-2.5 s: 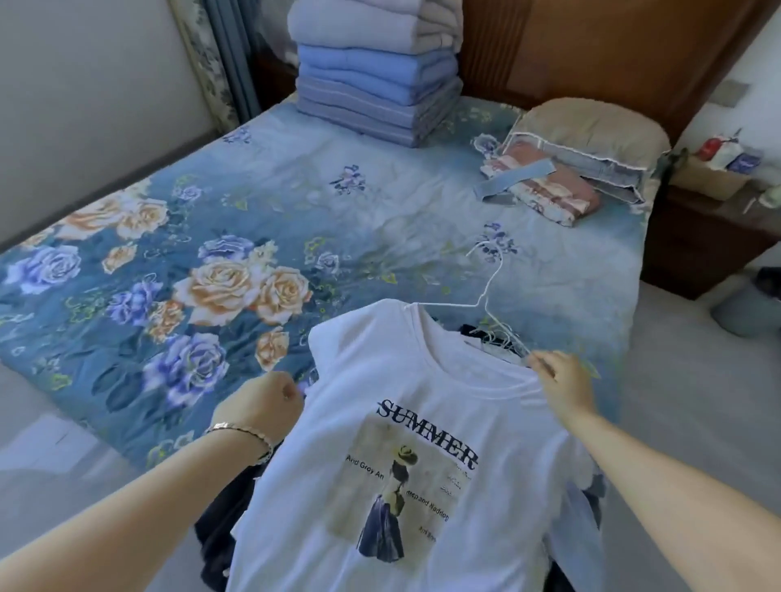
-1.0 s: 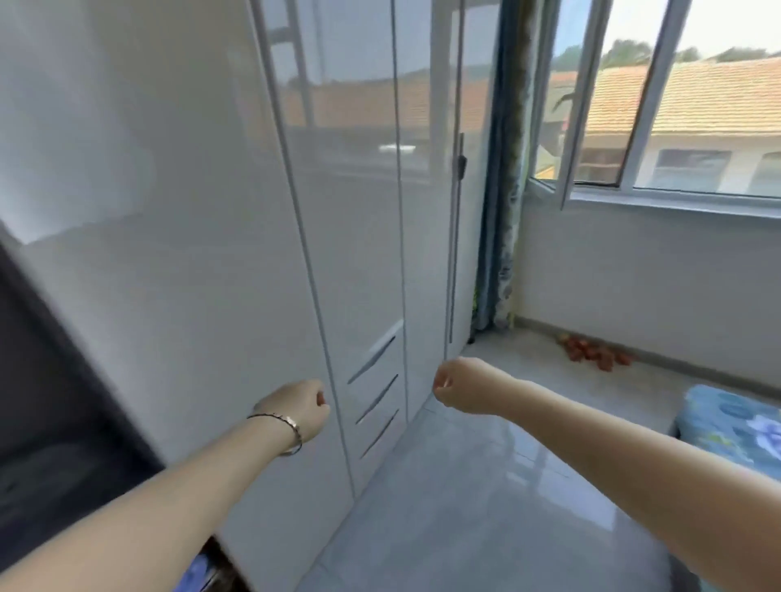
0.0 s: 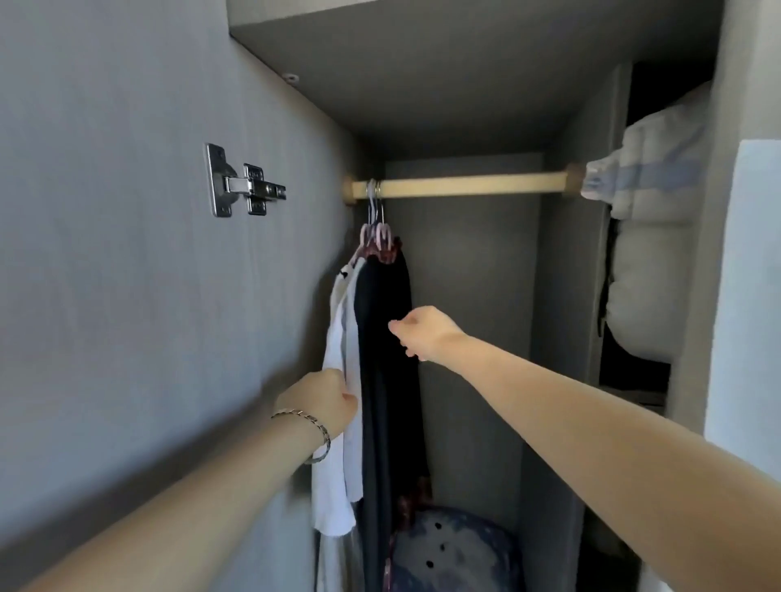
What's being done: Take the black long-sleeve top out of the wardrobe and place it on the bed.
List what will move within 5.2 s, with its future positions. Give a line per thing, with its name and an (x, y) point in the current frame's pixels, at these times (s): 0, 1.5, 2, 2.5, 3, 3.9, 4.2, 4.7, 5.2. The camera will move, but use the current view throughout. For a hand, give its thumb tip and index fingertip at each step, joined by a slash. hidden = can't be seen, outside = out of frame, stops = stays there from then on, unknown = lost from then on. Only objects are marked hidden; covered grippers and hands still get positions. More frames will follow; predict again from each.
black red-collared top on hanger: (390, 391) (490, 475) hidden hidden hidden hidden hidden hidden hidden
left hand: (341, 390)/(339, 398) (403, 417)/(394, 424) outside unknown
right hand: (391, 320)/(399, 343) (506, 345)/(501, 345) unknown

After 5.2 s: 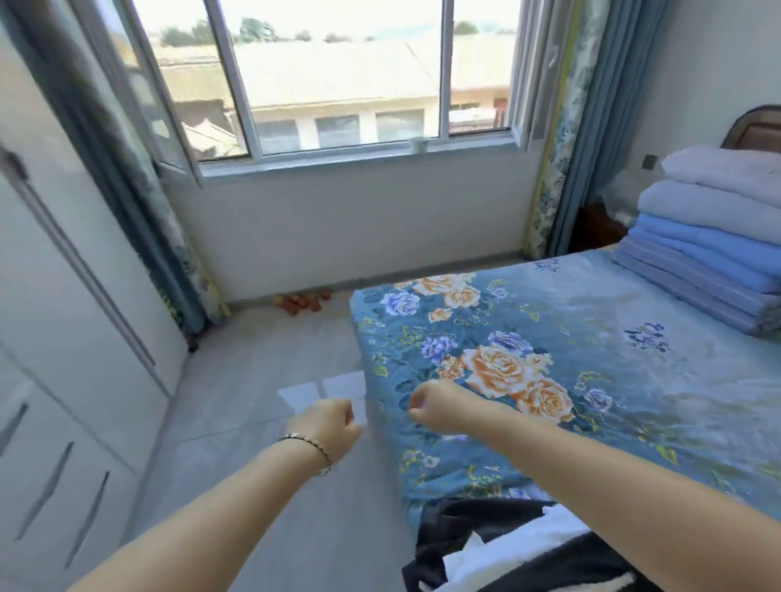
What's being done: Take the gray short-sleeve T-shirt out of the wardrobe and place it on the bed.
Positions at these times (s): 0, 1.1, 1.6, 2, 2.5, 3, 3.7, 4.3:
gray patterned T-shirt on hanger: hidden hidden hidden hidden hidden outside (101, 447) outside

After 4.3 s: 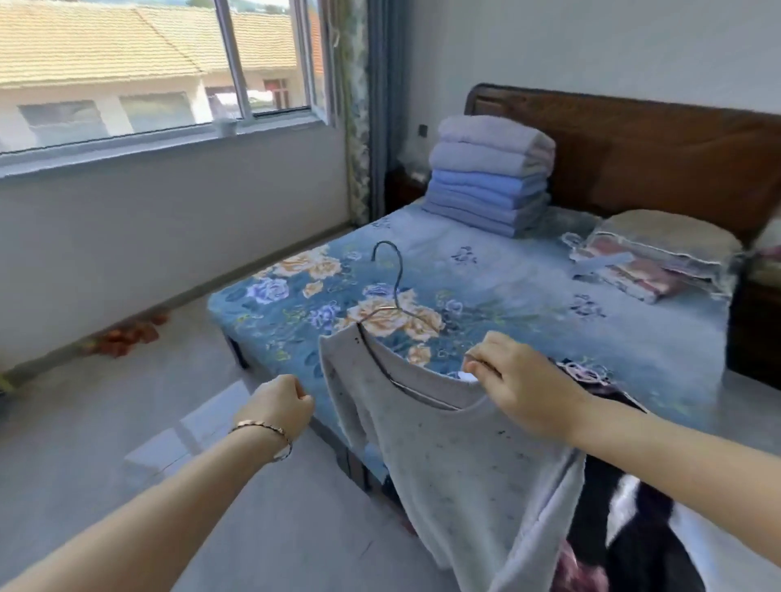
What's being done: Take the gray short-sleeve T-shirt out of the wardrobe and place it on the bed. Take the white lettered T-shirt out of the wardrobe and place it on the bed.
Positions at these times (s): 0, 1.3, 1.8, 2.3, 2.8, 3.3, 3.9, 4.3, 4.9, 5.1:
gray patterned T-shirt on hanger: (464, 476) (548, 429) (547, 380) stops
left hand: (299, 392)/(299, 403) (486, 339)/(488, 347) (466, 330)/(471, 332) (208, 388)/(213, 392) unknown
right hand: (463, 360)/(465, 370) (620, 381)/(614, 386) (525, 337)/(522, 348) (279, 332)/(273, 339) unknown

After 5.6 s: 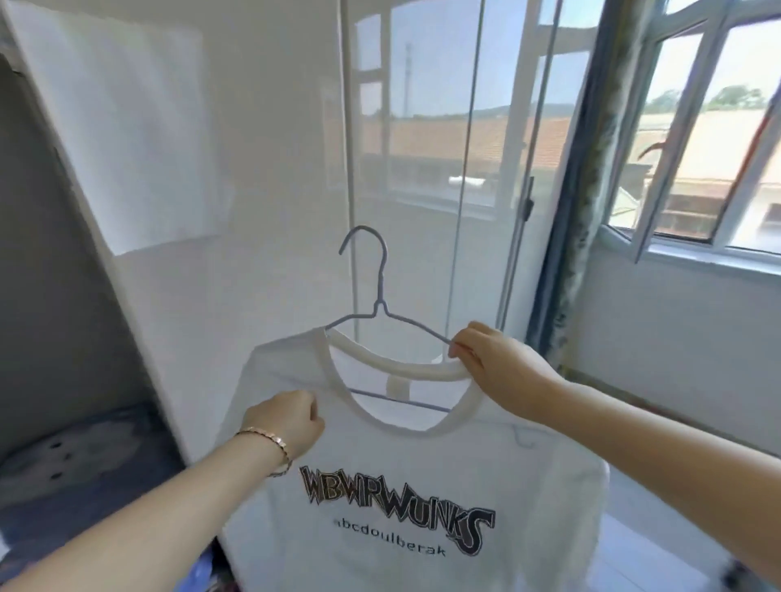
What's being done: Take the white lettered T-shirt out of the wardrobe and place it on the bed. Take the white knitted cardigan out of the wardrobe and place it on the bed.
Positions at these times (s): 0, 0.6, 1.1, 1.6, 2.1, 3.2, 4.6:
white WBWRWUNKS lettered T-shirt on hanger: (409, 494) outside outside hidden hidden hidden hidden
left hand: (316, 406)/(317, 415) (644, 507)/(650, 518) outside unknown
right hand: (455, 340)/(447, 352) outside unknown

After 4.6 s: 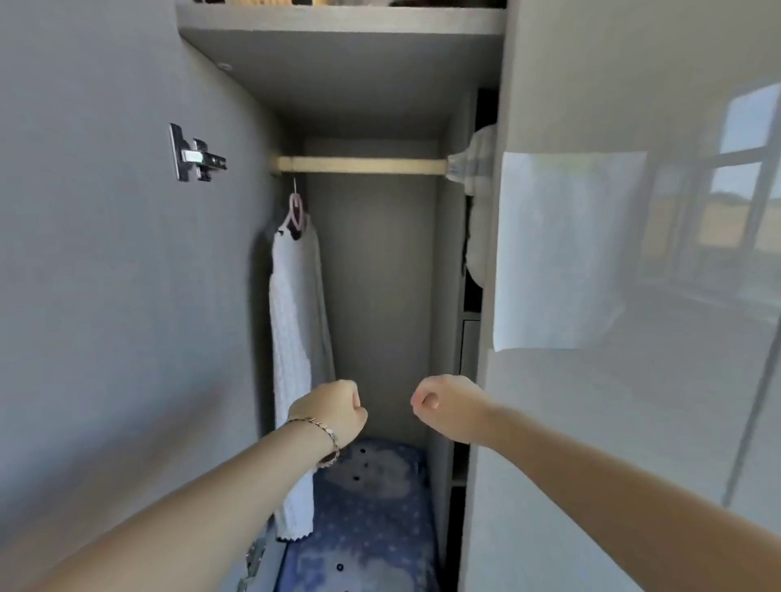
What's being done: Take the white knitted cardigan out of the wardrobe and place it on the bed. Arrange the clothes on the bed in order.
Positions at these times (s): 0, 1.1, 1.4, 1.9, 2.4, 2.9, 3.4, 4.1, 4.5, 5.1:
white black-trimmed knitted cardigan on hanger: (299, 354) (318, 310) (332, 306) (376, 382) outside hidden hidden hidden hidden hidden
left hand: (356, 399)/(360, 404) (275, 283)/(275, 286) (273, 284)/(275, 287) (326, 339)/(325, 348) (602, 585)/outside unknown
right hand: (419, 396)/(410, 407) (308, 233)/(312, 234) (325, 208)/(329, 228) (405, 297)/(414, 325) outside unknown

